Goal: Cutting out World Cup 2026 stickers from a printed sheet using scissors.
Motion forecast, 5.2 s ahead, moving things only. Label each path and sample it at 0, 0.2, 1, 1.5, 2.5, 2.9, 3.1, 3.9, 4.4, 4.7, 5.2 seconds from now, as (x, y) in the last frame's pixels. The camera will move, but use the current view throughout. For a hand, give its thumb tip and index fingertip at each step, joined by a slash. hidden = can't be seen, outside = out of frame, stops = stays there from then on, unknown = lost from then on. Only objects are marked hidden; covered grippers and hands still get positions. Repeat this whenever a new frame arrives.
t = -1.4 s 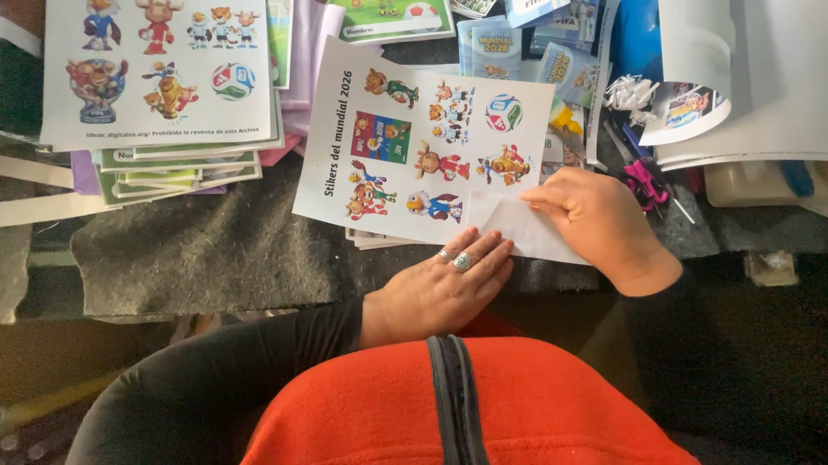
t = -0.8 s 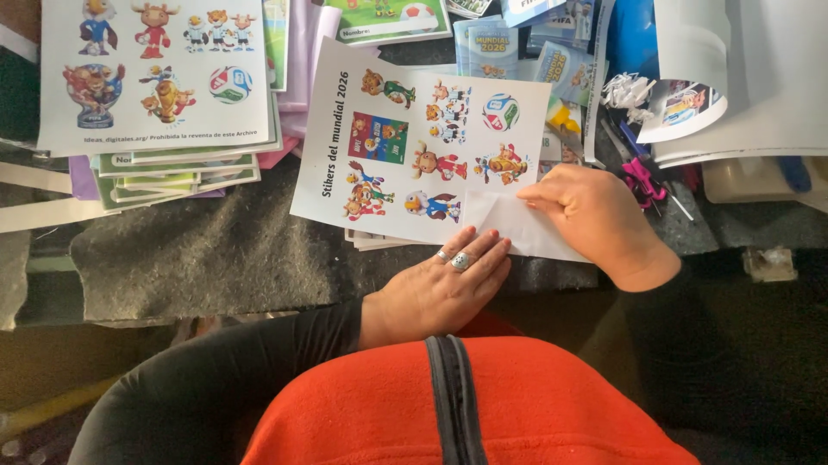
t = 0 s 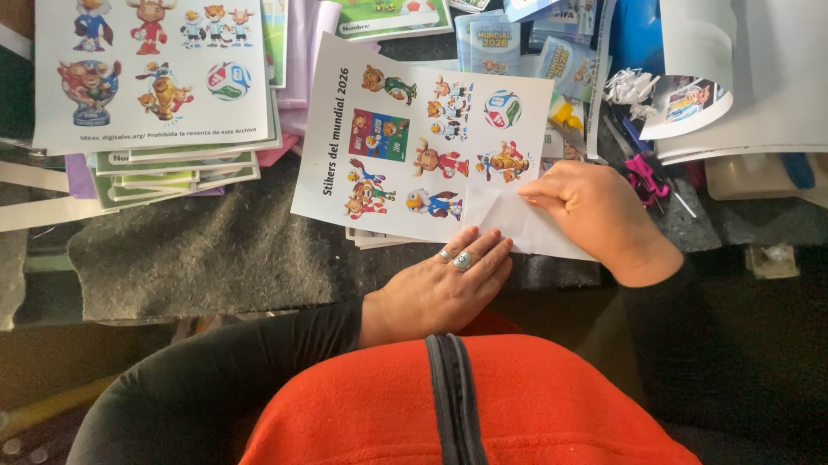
white paper strip: (528, 222) (528, 223) (526, 222) (524, 222) (525, 225) (526, 223) (527, 222) (538, 229) (557, 228) stops
left hand: (479, 295)/(504, 260) (479, 295)/(504, 260) (482, 323)/(511, 299) (477, 314)/(507, 278) (475, 312)/(507, 274) (488, 316)/(509, 252) (503, 303)/(502, 247) (509, 307)/(505, 255) (495, 313)/(517, 227) (487, 307)/(516, 228) (488, 302)/(515, 229)
right hand: (528, 201)/(522, 189) (529, 202)/(522, 190) (529, 203)/(522, 191) (528, 204)/(521, 193) (531, 206)/(521, 198) (528, 204)/(523, 196) (527, 203)/(522, 195) (541, 204)/(539, 190) (603, 187)/(606, 172) (657, 167)/(664, 167) (636, 159)/(648, 157)

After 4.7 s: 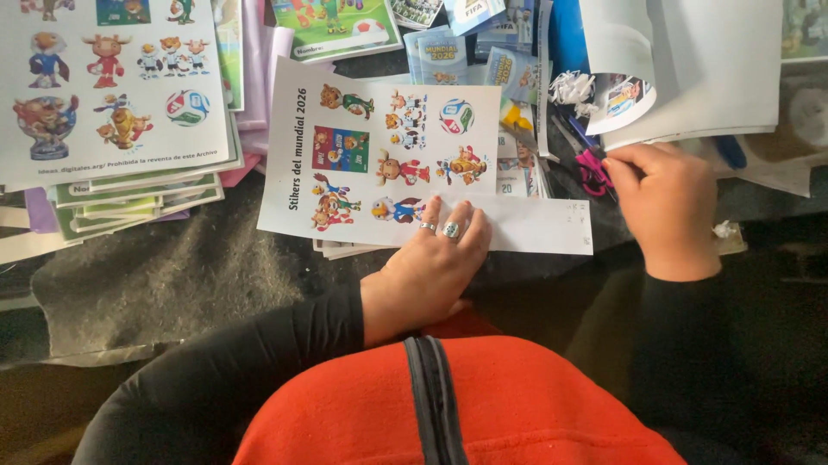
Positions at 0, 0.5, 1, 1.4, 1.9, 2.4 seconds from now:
left hand: (461, 308)/(482, 227) (463, 302)/(482, 228) (471, 275)/(484, 224) (470, 277)/(485, 224) (472, 273)/(492, 221) (473, 300)/(500, 224)
right hand: (611, 158)/(617, 158) (592, 151)/(603, 149) (567, 181)/(573, 161) (616, 156)/(624, 147) (679, 160)/(683, 156) (709, 172)/(718, 169)

